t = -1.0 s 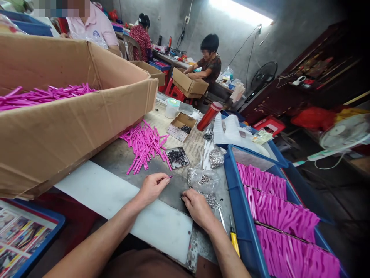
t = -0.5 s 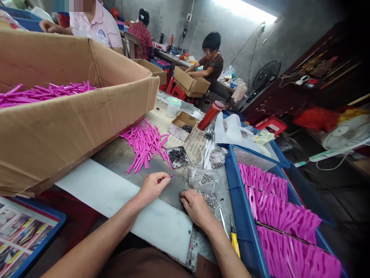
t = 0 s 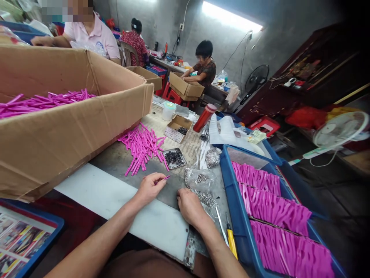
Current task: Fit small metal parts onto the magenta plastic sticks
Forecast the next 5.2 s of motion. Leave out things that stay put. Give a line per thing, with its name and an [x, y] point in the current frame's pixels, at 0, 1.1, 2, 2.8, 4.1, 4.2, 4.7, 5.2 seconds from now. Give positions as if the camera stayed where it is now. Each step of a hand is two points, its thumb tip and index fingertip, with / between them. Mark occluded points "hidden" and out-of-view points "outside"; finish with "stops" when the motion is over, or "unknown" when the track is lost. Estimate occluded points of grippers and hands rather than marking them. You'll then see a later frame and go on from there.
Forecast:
magenta plastic stick: [166, 178] [179, 189] [183, 193] stops
left hand: [165, 180]/[167, 183] [176, 196]/[182, 189] [181, 201]/[188, 195] stops
right hand: [181, 197]/[178, 199] [193, 199]/[192, 200] [189, 196]/[187, 196] [185, 196]/[184, 196] stops

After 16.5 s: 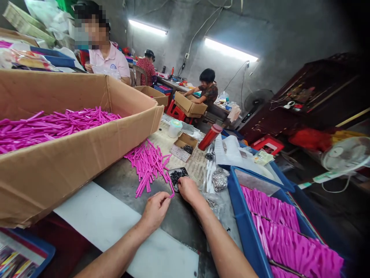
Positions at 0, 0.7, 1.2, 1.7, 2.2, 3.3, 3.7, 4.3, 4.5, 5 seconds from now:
left hand: [169, 199]/[171, 205] [171, 195]/[169, 197] [174, 200]/[171, 203] stops
right hand: [180, 184]/[177, 186] [177, 193]/[178, 196] [175, 199]/[175, 201] [175, 200]/[174, 202] [177, 200]/[177, 202] [174, 204]/[175, 210] [175, 203]/[175, 208] [177, 202]/[176, 207] [175, 205]/[174, 207] [174, 205]/[172, 209]

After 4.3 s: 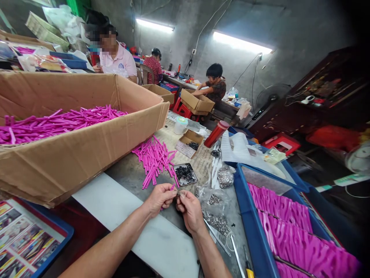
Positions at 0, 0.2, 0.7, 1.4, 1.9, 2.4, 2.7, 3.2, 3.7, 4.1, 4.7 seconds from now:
right hand: [180, 193]/[180, 198] [179, 196]/[178, 198] [178, 197]/[176, 200] [182, 191]/[181, 194] [182, 191]/[180, 193] [181, 191]/[180, 194] [185, 193]/[184, 196] [216, 193]/[211, 193] [212, 200]/[209, 201] [218, 195]/[214, 200] [192, 215]/[188, 216]

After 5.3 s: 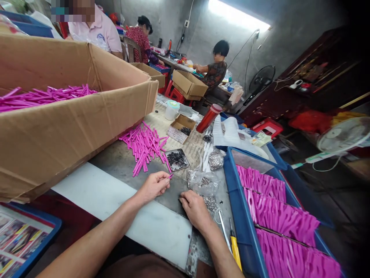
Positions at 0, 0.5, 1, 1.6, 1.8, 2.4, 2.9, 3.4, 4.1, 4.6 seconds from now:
magenta plastic stick: [169, 177] [170, 177] [171, 179] [184, 188] [186, 190] [188, 192] [187, 193] stops
left hand: [172, 179]/[169, 182] [172, 180]/[170, 183] [171, 183]/[174, 178] [180, 195]/[187, 189] [183, 197]/[189, 191] [187, 200]/[193, 193] [185, 201]/[192, 194] stops
right hand: [182, 198]/[179, 200] [182, 196]/[179, 198] [181, 194]/[180, 197] [190, 191]/[190, 192] [191, 193]/[190, 194] [193, 194]/[189, 196] [191, 194]/[187, 198] [189, 194]/[186, 198] [195, 192]/[189, 202] [192, 194]/[188, 197]

